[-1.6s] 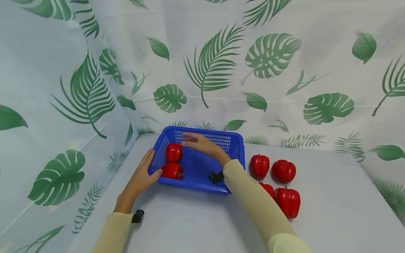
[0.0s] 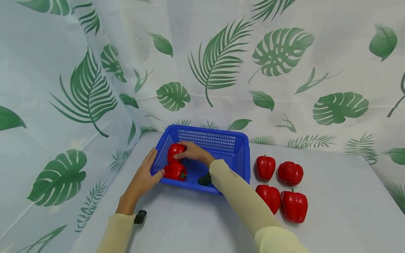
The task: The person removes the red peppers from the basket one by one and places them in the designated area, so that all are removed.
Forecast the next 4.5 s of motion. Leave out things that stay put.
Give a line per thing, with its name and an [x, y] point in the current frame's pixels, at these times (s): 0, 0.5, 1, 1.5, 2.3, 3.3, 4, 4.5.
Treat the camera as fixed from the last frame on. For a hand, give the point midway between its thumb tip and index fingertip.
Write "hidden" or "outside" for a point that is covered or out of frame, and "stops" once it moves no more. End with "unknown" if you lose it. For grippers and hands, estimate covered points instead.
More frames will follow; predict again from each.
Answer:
red bell pepper: [176, 153] [178, 152] [184, 148] [188, 145] [197, 140] [216, 137] [234, 138] [251, 138]
right hand: [183, 150] [185, 150] [191, 145] [195, 140] [205, 135] [224, 133] [241, 133] [259, 133]

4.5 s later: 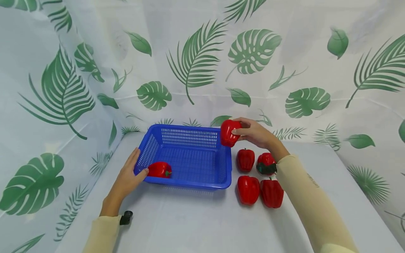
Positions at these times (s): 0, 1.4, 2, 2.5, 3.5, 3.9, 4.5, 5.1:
red bell pepper: [230, 133] [265, 139] [279, 144] [292, 149] [295, 162] [294, 164] stops
right hand: [238, 128] [273, 134] [290, 138] [302, 142] [304, 155] [303, 156] [304, 158] [311, 150]

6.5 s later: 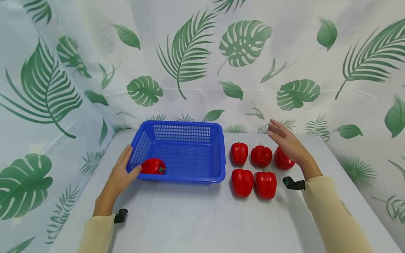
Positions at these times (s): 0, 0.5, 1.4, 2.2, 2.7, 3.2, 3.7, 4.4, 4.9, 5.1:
right hand: [275, 126] [259, 123] [224, 117] [199, 119] [188, 122] [174, 132] [168, 151] [170, 169] [172, 165] [172, 160]

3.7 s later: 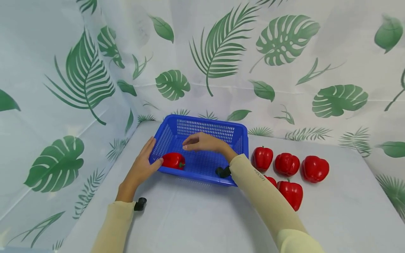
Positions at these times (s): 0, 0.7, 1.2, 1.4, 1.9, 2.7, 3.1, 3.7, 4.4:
red bell pepper: [173, 162] [172, 161] [173, 162] [174, 160] [175, 159] [171, 158] [170, 158] [177, 154] [186, 147]
right hand: [191, 147] [191, 166] [193, 162] [194, 157] [187, 150] [177, 154] [175, 154] [183, 149] [195, 141]

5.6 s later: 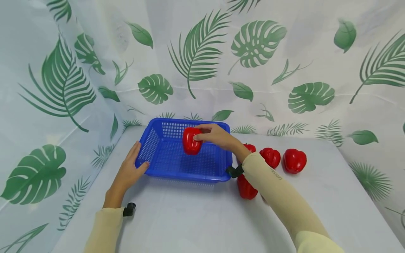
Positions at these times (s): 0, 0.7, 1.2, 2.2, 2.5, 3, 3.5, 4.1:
red bell pepper: [192, 141] [206, 142] [221, 142] [258, 149] [268, 154] [291, 163] [302, 177] [299, 187]
right hand: [201, 135] [216, 135] [230, 135] [270, 142] [279, 147] [303, 157] [315, 170] [309, 180]

